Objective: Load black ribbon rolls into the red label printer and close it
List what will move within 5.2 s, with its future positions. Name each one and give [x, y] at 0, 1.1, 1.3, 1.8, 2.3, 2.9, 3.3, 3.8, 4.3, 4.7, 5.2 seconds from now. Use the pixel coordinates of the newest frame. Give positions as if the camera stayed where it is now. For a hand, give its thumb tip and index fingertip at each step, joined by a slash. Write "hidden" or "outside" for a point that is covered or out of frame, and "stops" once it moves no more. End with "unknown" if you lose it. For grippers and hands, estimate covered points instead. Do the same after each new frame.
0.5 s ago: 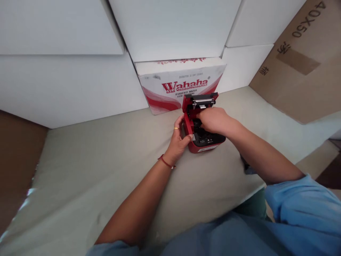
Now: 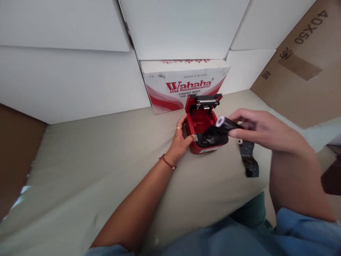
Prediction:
black ribbon roll: [227, 126] [218, 160] stops
black ribbon roll: [246, 144] [244, 140] [251, 137] [205, 123] [201, 121] [203, 126] stops
left hand: [196, 135]/[187, 115] [195, 135]/[187, 115] [195, 134]/[187, 115] [195, 133]/[187, 114] [194, 134]/[187, 114] [194, 133]/[188, 115] [206, 150]/[215, 142] [205, 150]/[216, 143] [206, 150]/[214, 142] [195, 137]/[197, 123] [192, 135]/[180, 110]
right hand: [225, 133]/[225, 128] [244, 142]/[240, 138] [249, 144]/[243, 134] [207, 124]/[202, 119] [202, 122]/[196, 116] [217, 151]/[207, 146] [217, 154]/[207, 146] [211, 95]/[207, 83] [215, 136]/[209, 126] [214, 136]/[208, 127] [217, 139]/[208, 130]

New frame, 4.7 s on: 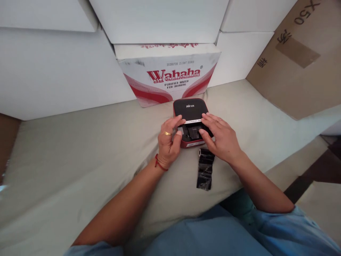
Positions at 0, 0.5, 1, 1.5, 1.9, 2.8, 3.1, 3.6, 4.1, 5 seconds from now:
black ribbon roll: [207, 154] [207, 154] [207, 154] [207, 154] [207, 154] [207, 154] [207, 156] [196, 113] [194, 115] [189, 120]
black ribbon roll: [190, 119] [190, 119] [190, 119] [190, 119] [191, 117] [225, 138] stops
left hand: [180, 132]/[182, 117] [179, 129]/[166, 103] [182, 132]/[166, 103] [182, 129]/[174, 106] [181, 129]/[173, 105] [178, 123]/[174, 109] [178, 123]/[174, 110] [178, 123]/[174, 110] [178, 122]/[174, 110] [195, 143]/[205, 137]
right hand: [201, 130]/[196, 121] [204, 133]/[196, 124] [206, 137]/[198, 139] [198, 114]/[195, 117] [194, 117]/[190, 112] [221, 138]/[215, 137] [210, 160]/[203, 154] [200, 115]/[194, 107] unknown

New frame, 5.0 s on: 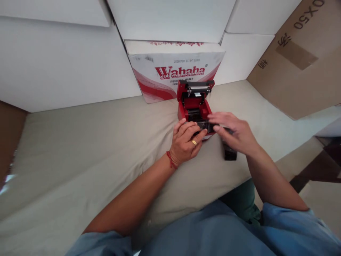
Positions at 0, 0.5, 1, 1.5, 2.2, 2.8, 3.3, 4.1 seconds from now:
black ribbon roll: [194, 114] [194, 114] [194, 114] [194, 114] [194, 114] [194, 114] [196, 115] [208, 158]
left hand: [199, 138]/[209, 131] [199, 137]/[209, 133] [195, 137]/[202, 129] [187, 125]/[180, 106] [186, 123]/[170, 98] [185, 124]/[172, 102] [185, 122]/[176, 102] [181, 118]/[179, 106]
right hand: [214, 127]/[205, 121] [209, 84]/[201, 92] [199, 126]/[202, 113] [202, 126]/[200, 113] [210, 133]/[201, 134] [211, 124]/[206, 135] [197, 114]/[193, 113] [209, 162]/[203, 158]

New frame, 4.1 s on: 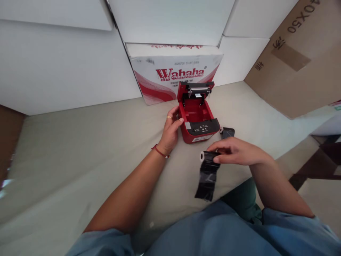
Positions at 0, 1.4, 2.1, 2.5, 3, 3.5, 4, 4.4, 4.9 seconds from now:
black ribbon roll: [210, 157] [193, 154] stops
black ribbon roll: [228, 132] [206, 111] [195, 113] stops
left hand: [182, 119]/[179, 107] [181, 116]/[179, 109] [182, 117]/[179, 108] [186, 125]/[181, 111] [200, 141]/[206, 133] [197, 139]/[206, 134] [197, 138]/[205, 133] [195, 136]/[196, 119] [184, 124]/[173, 104]
right hand: [211, 161]/[204, 157] [209, 118]/[203, 109] [195, 114]/[191, 107] [207, 137]/[201, 129] [211, 141]/[202, 133] [219, 87]/[213, 73] [210, 116]/[202, 112] [205, 125]/[199, 118] [207, 123]/[200, 119]

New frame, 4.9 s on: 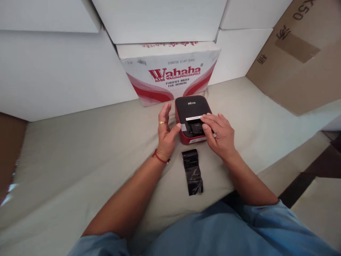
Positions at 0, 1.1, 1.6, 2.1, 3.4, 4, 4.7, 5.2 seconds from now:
black ribbon roll: [190, 155] [190, 155] [190, 155] [190, 155] [194, 158] [190, 111] [180, 119] [180, 119]
black ribbon roll: [191, 116] [191, 116] [194, 113] [212, 114] [208, 146] stops
left hand: [180, 126]/[168, 105] [185, 129]/[172, 102] [184, 126]/[176, 104] [184, 127]/[177, 104] [182, 122]/[177, 105] [180, 118]/[177, 105] [182, 122]/[176, 106] [200, 142]/[205, 135]
right hand: [204, 125]/[198, 120] [214, 118]/[204, 128] [195, 114]/[192, 113] [209, 125]/[214, 116] [202, 157]/[193, 151] [196, 112]/[194, 107] [201, 136]/[195, 135] [209, 141]/[201, 139]

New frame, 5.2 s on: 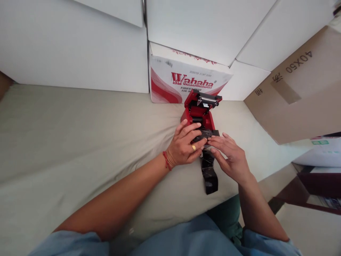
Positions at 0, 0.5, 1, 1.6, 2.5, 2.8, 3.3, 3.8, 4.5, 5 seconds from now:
black ribbon roll: [198, 121] [198, 121] [198, 121] [198, 121] [198, 121] [198, 121] [198, 121] [199, 123] [185, 166] [185, 161]
left hand: [201, 148]/[208, 143] [200, 147]/[209, 144] [200, 147]/[207, 144] [191, 129]/[193, 115] [192, 134]/[187, 107] [191, 134]/[189, 113] [191, 130]/[182, 104] [185, 119]/[183, 109] [184, 118]/[184, 113] [184, 118]/[184, 113]
right hand: [212, 149]/[205, 145] [217, 92]/[214, 85] [207, 133]/[202, 124] [207, 135]/[202, 124] [216, 140]/[207, 140] [213, 139]/[207, 144] [210, 122]/[205, 125] [201, 125]/[196, 121] [185, 170]/[180, 162] [212, 154]/[206, 150]

